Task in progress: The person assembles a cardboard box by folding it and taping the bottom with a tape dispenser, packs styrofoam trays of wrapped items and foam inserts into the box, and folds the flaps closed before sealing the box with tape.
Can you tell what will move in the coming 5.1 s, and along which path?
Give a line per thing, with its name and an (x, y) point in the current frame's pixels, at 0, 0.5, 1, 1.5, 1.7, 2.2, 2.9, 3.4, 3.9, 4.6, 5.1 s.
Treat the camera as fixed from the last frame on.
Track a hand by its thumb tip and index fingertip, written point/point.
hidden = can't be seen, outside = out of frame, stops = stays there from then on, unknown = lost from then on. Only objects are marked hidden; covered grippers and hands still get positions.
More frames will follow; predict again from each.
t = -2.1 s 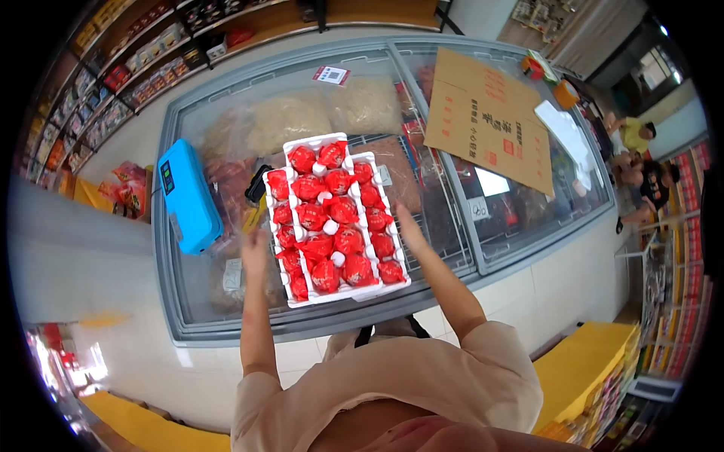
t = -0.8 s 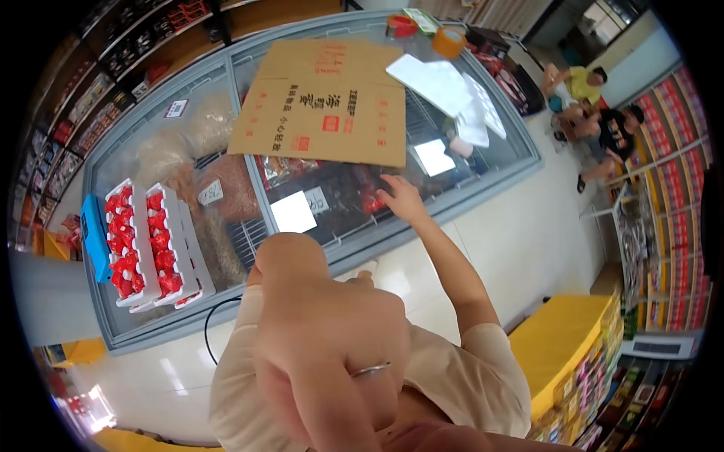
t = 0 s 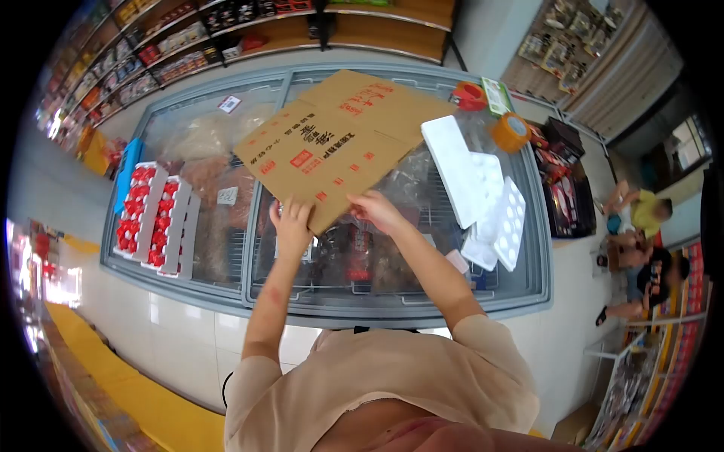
brown printed cardboard box: (337, 141) (261, 141) (280, 217) (273, 160) (282, 141) (317, 167) (351, 181) (348, 188) (356, 210) (336, 202) (335, 221)
left hand: (312, 217)/(311, 201) (152, 243)/(145, 228) (146, 312)/(136, 296) (88, 209)/(82, 215) (101, 194)/(84, 195) (158, 104)/(164, 66) (365, 181)/(384, 149) (194, 176)/(225, 146) (301, 261)/(318, 223) (248, 170)/(234, 145) (228, 167)/(210, 178)
right hand: (351, 194)/(345, 198) (440, 60)/(445, 22) (415, 157)/(408, 147) (422, 76)/(433, 63) (420, 86)/(440, 75) (459, 39)/(434, 23) (569, 305)/(557, 239) (399, 189)/(375, 163) (394, 158)/(391, 126) (499, 173)/(498, 168) (474, 106)/(473, 92)

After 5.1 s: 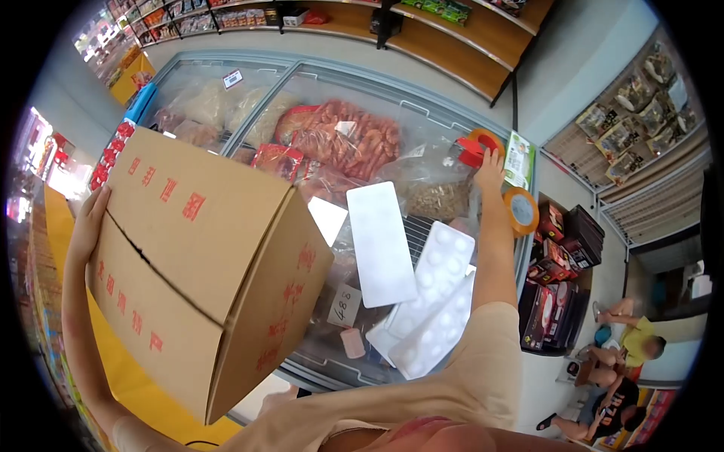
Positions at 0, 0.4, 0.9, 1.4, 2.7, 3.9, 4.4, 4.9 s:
brown printed cardboard box: (204, 260) (193, 258) (160, 280) (133, 281) (90, 289) (242, 276) (122, 314) (175, 303)
red tape dispenser: (480, 148) (470, 164) (171, 93) (77, 234) (68, 256) (74, 260) (85, 274) (221, 446)
left hand: (104, 189)/(106, 186) (107, 190)/(112, 184) (100, 199)/(110, 174) (105, 198)/(112, 174) (64, 209)/(82, 209) (173, 228)/(174, 231) (92, 263)/(79, 173) (118, 260)/(115, 173)
right hand: (482, 168)/(489, 150) (466, 171)/(478, 164) (103, 7)/(152, 38) (50, 186)/(82, 191) (47, 225)/(74, 245) (63, 213)/(84, 241) (52, 213)/(81, 210) outside

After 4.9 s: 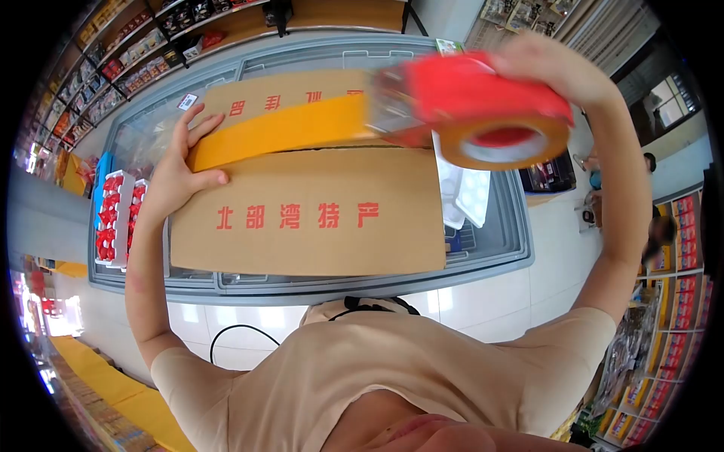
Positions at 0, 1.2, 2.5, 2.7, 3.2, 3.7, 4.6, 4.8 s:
brown printed cardboard box: (311, 181) (255, 181) (234, 143) (262, 153) (269, 163) (221, 179) (92, 262) (92, 262)
red tape dispenser: (475, 110) (413, 184) hidden hidden hidden hidden hidden hidden
foam tray of red-wrapped items: (111, 217) (111, 217) (111, 217) (111, 217) (111, 217) (111, 224) (45, 211) (62, 180)
left hand: (228, 179)/(203, 105) (144, 185)/(155, 194) (168, 259)/(178, 239) (189, 256)/(194, 243) (84, 223)/(84, 220) (108, 241)/(116, 237) unknown
right hand: (490, 66)/(502, 90) (393, 171)/(410, 156) (336, 166)/(329, 164) (331, 200)/(329, 196) (347, 245)/(344, 232) (322, 256)/(334, 233) unknown

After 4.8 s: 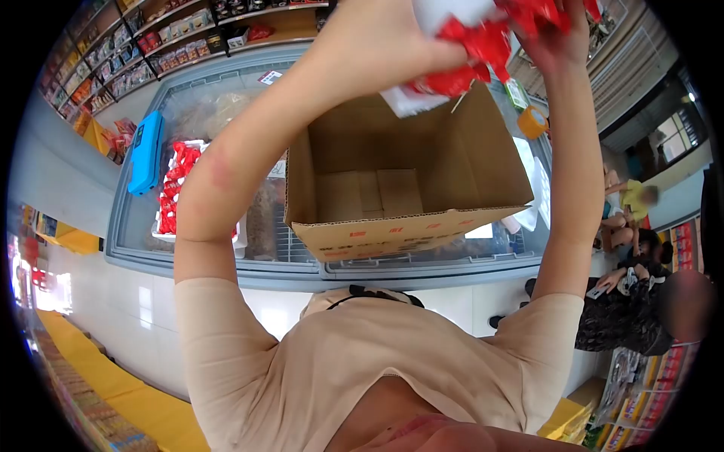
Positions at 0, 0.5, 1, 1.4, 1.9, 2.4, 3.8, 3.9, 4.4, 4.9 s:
brown printed cardboard box: (402, 169) (389, 192) (389, 152) (393, 155) (393, 155) (397, 157) (406, 155) (406, 163) (386, 147) (384, 149)
foam tray of red-wrapped items: (475, 45) (403, 121) (394, 225) stops
foam tray of red-wrapped items: (234, 226) (234, 226) (234, 226) (234, 226) (203, 194) (213, 189) (418, 60) (409, 70) (384, 173) (395, 178)
left hand: (459, 50)/outside (325, 249)/(313, 237) (347, 251)/(337, 240) (186, 219)/(174, 217) (212, 221)/(203, 238) (214, 218)/(201, 228) (324, 220)/(327, 204) (313, 232)/(310, 223) (293, 221)/(295, 224) (306, 217)/(305, 218)
right hand: outside (437, 120)/(412, 88) (375, 226)/(366, 210) (376, 190)/(377, 177) (415, 180)/(394, 163) (479, 204)/(461, 179) (477, 97)/(488, 20) (467, 113)/(466, 32) (404, 174)/(372, 140) (375, 173)/(376, 161)

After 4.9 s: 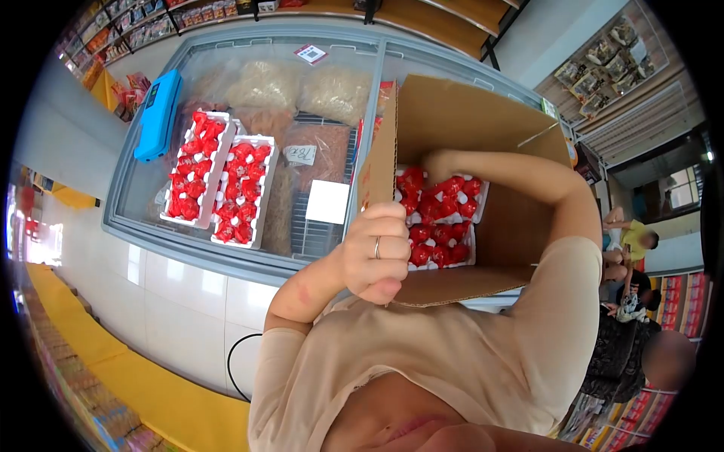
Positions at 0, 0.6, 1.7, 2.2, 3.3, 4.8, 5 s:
brown printed cardboard box: (469, 192) (487, 201) (480, 190) stops
foam tray of red-wrapped items: (441, 197) (419, 192) (419, 192) (419, 192) (419, 192) hidden hidden
white foam lid: hidden hidden (536, 170) (549, 162) (128, 96) (207, 165) (360, 87)
white foam lid: hidden hidden (519, 174) (546, 167) (594, 138) (433, 186) (433, 186)
left hand: (405, 277)/(394, 270) (389, 268)/(380, 260) (319, 321)/(312, 313) (323, 333)/(318, 326) (94, 159)/(92, 128) (188, 228)/(172, 193) (303, 141)/(284, 110)
right hand: (425, 190)/(426, 176) (553, 138)/(525, 112) (537, 211)/(535, 194) (555, 205)/(560, 188) (592, 185)/(603, 143) (487, 142)/(479, 134) (609, 109)/(583, 54)

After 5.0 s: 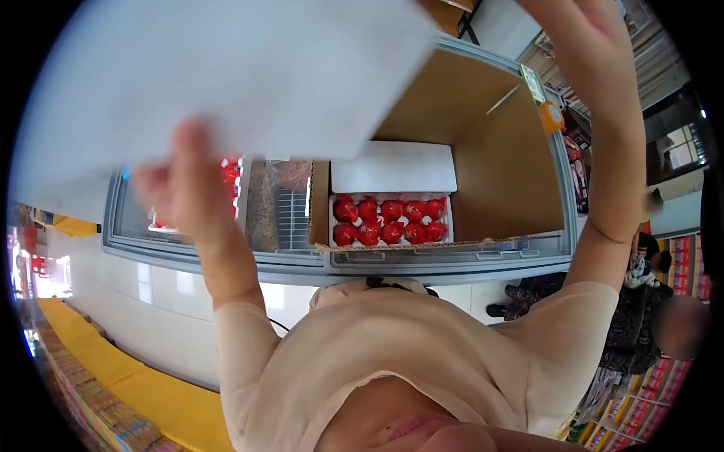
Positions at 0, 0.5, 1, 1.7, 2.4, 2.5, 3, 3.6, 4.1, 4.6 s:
brown printed cardboard box: (441, 158) (428, 161) (420, 160) (416, 157) (410, 155) (417, 152) (419, 149) (422, 151) stops
foam tray of red-wrapped items: (232, 181) (232, 181) (232, 181) (232, 181) (232, 181) (178, 202) (219, 183) (293, 181) (299, 204) (229, 64)
white foam lid: (226, 79) (435, 124) (394, 209) stops
left hand: (187, 135)/(179, 115) (332, 274)/(321, 242) (338, 257)/(309, 243) (338, 260)/(318, 242) (201, 232)/(195, 239) (211, 229)/(211, 229) (238, 187)/(239, 191) (291, 203)/(282, 184) (284, 223)/(286, 211) (110, 56)/(140, 22)
right hand: outside (483, 88)/(448, 68) (399, 197)/(390, 196) (390, 188)/(374, 161) (487, 189)/(472, 171) (508, 181)/(497, 162) (513, 186)/(506, 167) (524, 178)/(518, 159) (520, 184)/(513, 166) unknown

